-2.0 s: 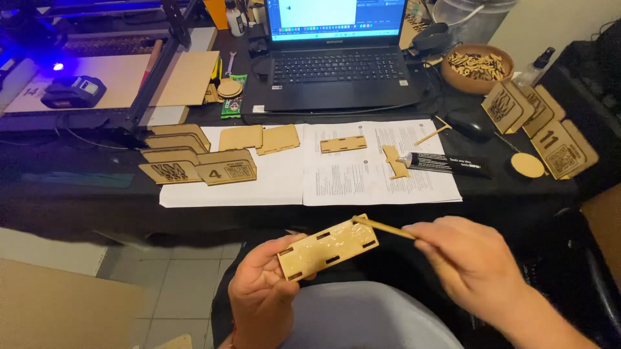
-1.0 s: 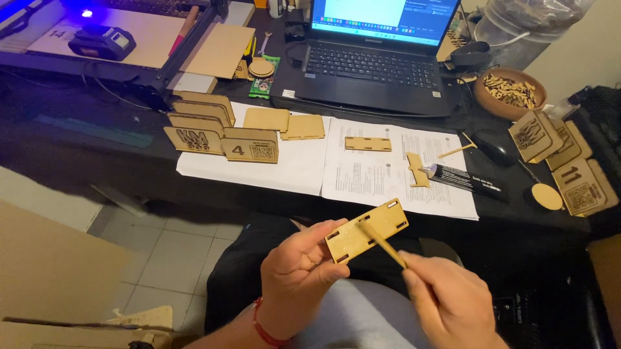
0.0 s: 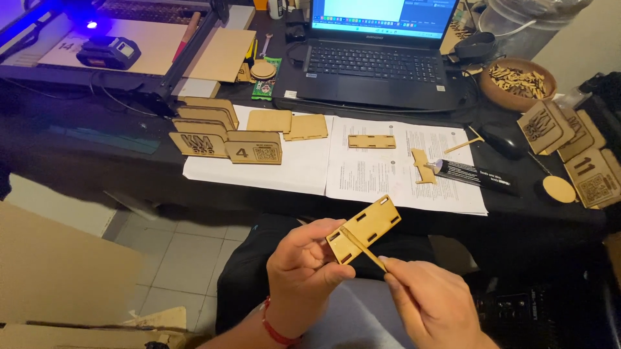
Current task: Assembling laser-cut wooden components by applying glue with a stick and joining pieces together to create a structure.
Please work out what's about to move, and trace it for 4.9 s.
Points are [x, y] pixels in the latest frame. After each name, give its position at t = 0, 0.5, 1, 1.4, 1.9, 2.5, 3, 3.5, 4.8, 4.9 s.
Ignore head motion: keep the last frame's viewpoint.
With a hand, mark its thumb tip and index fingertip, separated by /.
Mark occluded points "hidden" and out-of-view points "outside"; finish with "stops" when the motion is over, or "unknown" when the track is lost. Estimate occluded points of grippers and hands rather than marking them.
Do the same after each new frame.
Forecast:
slotted wooden plate: [364, 230] [368, 236] [367, 235] [368, 236] [365, 234] [361, 234] [363, 236] [360, 241] [367, 254] [364, 256]
thin wooden glue stick: [365, 250] [372, 248] [374, 249] [378, 253] [378, 264] [398, 239] [406, 236] [407, 237] [409, 250] [405, 258]
left hand: [349, 277]/[333, 229] [346, 281]/[331, 235] [342, 277]/[330, 237] [343, 282]/[328, 239] [346, 286]/[324, 242] [349, 288]/[324, 244] [348, 285]/[322, 242] [331, 263]/[320, 232] [320, 260]/[339, 227] [318, 260]/[337, 227]
right hand: [391, 280]/[380, 261] [404, 271]/[394, 256] [403, 274]/[395, 258] [416, 272]/[401, 256] [410, 281]/[396, 265] [423, 265]/[413, 251] [431, 265]/[420, 248] [442, 251]/[428, 239] [452, 254]/[436, 246] [447, 268]/[431, 252]

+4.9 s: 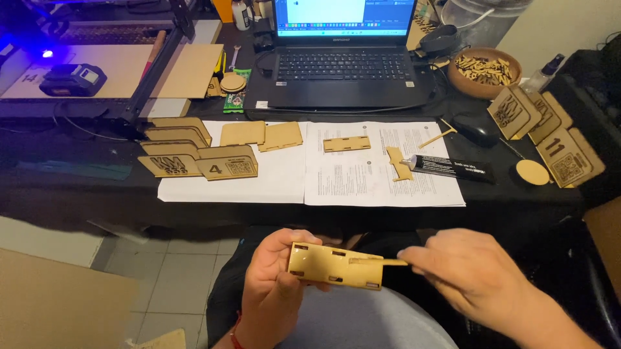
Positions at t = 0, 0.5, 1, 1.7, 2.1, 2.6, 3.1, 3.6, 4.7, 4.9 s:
slotted wooden plate: [336, 266] [335, 256] [333, 258] [353, 287] [352, 292] [354, 288] [360, 289] [361, 292] [370, 287] [372, 286]
thin wooden glue stick: [378, 262] [383, 261] [370, 273] [367, 254] [369, 254] [366, 250] [360, 263] [360, 254] [359, 267] [357, 267]
left hand: [285, 277]/[309, 238] [292, 284]/[294, 241] [289, 272]/[303, 237] [300, 279]/[332, 246] [297, 277]/[338, 244] [305, 283]/[337, 243] [312, 282]/[341, 242] [314, 286]/[342, 246] [338, 303]/[338, 257] [339, 300]/[340, 255]
right hand: [421, 268]/[404, 254] [414, 278]/[402, 263] [414, 292]/[396, 272] [403, 250]/[392, 247] [402, 244]/[394, 246] [398, 246]/[390, 242] [393, 257]/[383, 251] [391, 251]/[381, 249] [394, 261]/[383, 256] [393, 265]/[381, 260]

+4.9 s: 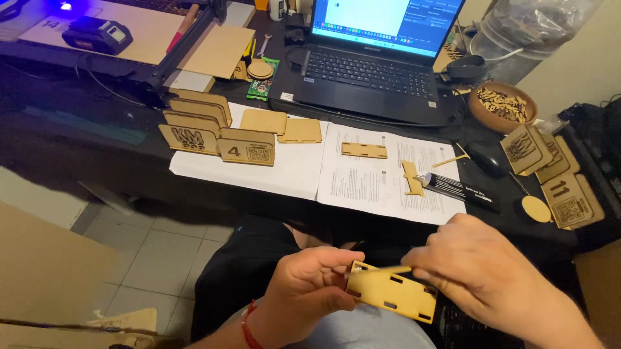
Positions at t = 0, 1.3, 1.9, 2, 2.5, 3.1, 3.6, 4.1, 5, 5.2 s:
slotted wooden plate: [392, 292] [364, 244] [365, 243] [359, 241] [367, 259] [373, 266] [373, 266] [369, 252] [355, 253] [354, 252]
thin wooden glue stick: [380, 271] [396, 282] [363, 284] [396, 260] [404, 248] [412, 268] [393, 270] [364, 273] [409, 256] [424, 256]
left hand: [358, 301]/[362, 257] [326, 272]/[319, 235] [336, 289]/[319, 245] [328, 285]/[313, 246] [322, 272]/[319, 238] [322, 280]/[327, 246] [339, 305]/[326, 267] [344, 292]/[326, 250] [307, 271]/[304, 233] [303, 269]/[302, 230]
right hand: [420, 274]/[405, 268] [419, 306]/[411, 293] [387, 300]/[380, 290] [413, 287]/[404, 273] [442, 255]/[424, 246] [448, 271]/[435, 258] [421, 286]/[409, 276] [393, 299]/[381, 286] [434, 267]/[426, 255] [455, 271]/[442, 257]

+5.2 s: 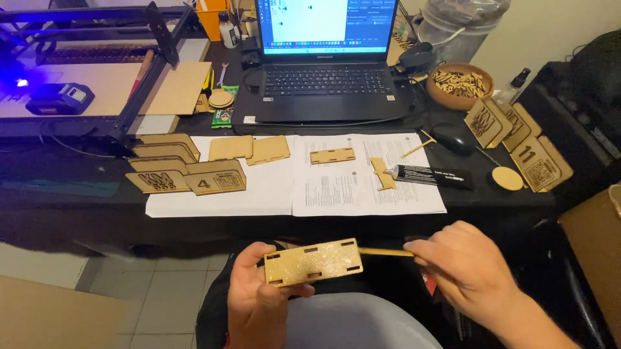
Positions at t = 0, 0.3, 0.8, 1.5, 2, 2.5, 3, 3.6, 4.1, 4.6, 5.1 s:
slotted wooden plate: [313, 263] [318, 263] [324, 222] [334, 171] [323, 161] [323, 161] [323, 161] [323, 161] hidden hidden hidden
slotted wooden plate: [333, 156] [333, 156] [333, 156] [333, 156] [333, 156] [329, 155] [331, 150] [328, 170] stops
thin wooden glue stick: [385, 252] [384, 248] [429, 241] [399, 141] [375, 141] [378, 141] stops
left hand: [265, 290]/[271, 249] [269, 290]/[278, 248] [298, 246]/[293, 221] [318, 188]/[315, 171] [305, 173]/[302, 174] [295, 164]/[286, 185] [308, 154]/[314, 142] [311, 179]/[309, 162] [310, 180]/[308, 164] stops
right hand: [421, 260]/[408, 249] [410, 256]/[405, 246] [438, 238]/[435, 232] [414, 144]/[410, 140] [385, 137]/[380, 130] [336, 152]/[341, 150] [340, 159]/[341, 148] [334, 176]/[328, 163] [333, 179]/[329, 164] [333, 180]/[330, 167] [338, 177]/[331, 171]

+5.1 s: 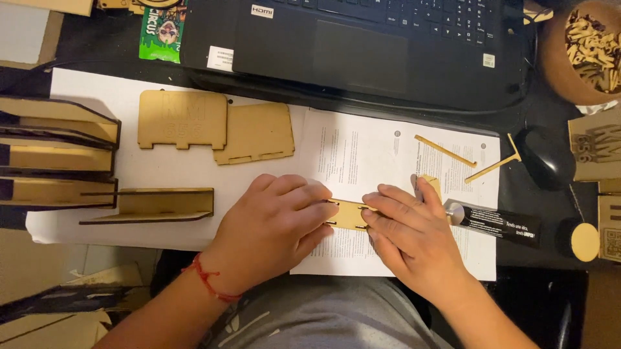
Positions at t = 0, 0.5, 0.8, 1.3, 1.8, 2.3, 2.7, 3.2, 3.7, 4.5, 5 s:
slotted wooden plate: hidden hidden [372, 231] [425, 265] outside outside outside [436, 345] outside [456, 324] [443, 332]
slotted wooden plate: [353, 214] [358, 216] [368, 224] [411, 250] [462, 339] [464, 344] outside [425, 312] [424, 330] [446, 295] [436, 301]
left hand: [330, 228]/[329, 216] [348, 222]/[336, 204] [347, 229]/[345, 216] [405, 281]/[408, 243] [424, 337]/[444, 339] [420, 335]/outside outside [403, 336]/[410, 314] outside/[413, 327] [393, 338]/[415, 318] [381, 303]/outside
right hand: [371, 229]/[363, 218] [370, 225]/[369, 227] [418, 240]/[416, 226] [444, 262]/[447, 246] outside/[475, 328] outside/[474, 324] outside/[472, 325] outside/[433, 299] outside/[437, 327] [488, 301]/[432, 268] [481, 299]/[414, 299]

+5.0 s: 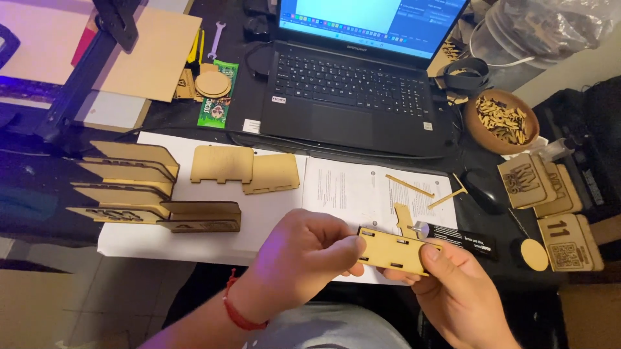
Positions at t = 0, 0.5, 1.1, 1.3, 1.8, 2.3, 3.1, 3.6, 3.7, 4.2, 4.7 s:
slotted wooden plate: [399, 252] [391, 244] [384, 247] [389, 252] [391, 268] [411, 301] [396, 268] [359, 231] [356, 224] [351, 221] hidden
slotted wooden plate: [399, 250] [391, 242] [384, 246] [389, 250] [392, 255] [411, 296] [397, 264] [359, 231] [356, 224] [351, 221] hidden
left hand: [362, 242]/[331, 272] [355, 233]/[357, 262] [343, 236]/[349, 255] [342, 245]/[349, 266] [378, 269]/[372, 274] [399, 309]/[390, 289] [367, 266]/[361, 249] [332, 225]/[333, 214] [327, 212]/[323, 189] [323, 242]/[323, 244] [307, 277]/[265, 298]
right hand: [426, 247]/[389, 262] [419, 238]/[380, 239] [420, 240]/[419, 286] [420, 263]/[418, 284] [419, 273]/[412, 277] [423, 314]/[419, 290] [437, 280]/[435, 264] [389, 237]/[387, 218] [385, 232]/[386, 204] [384, 225]/[383, 219] [297, 206]/[305, 207]

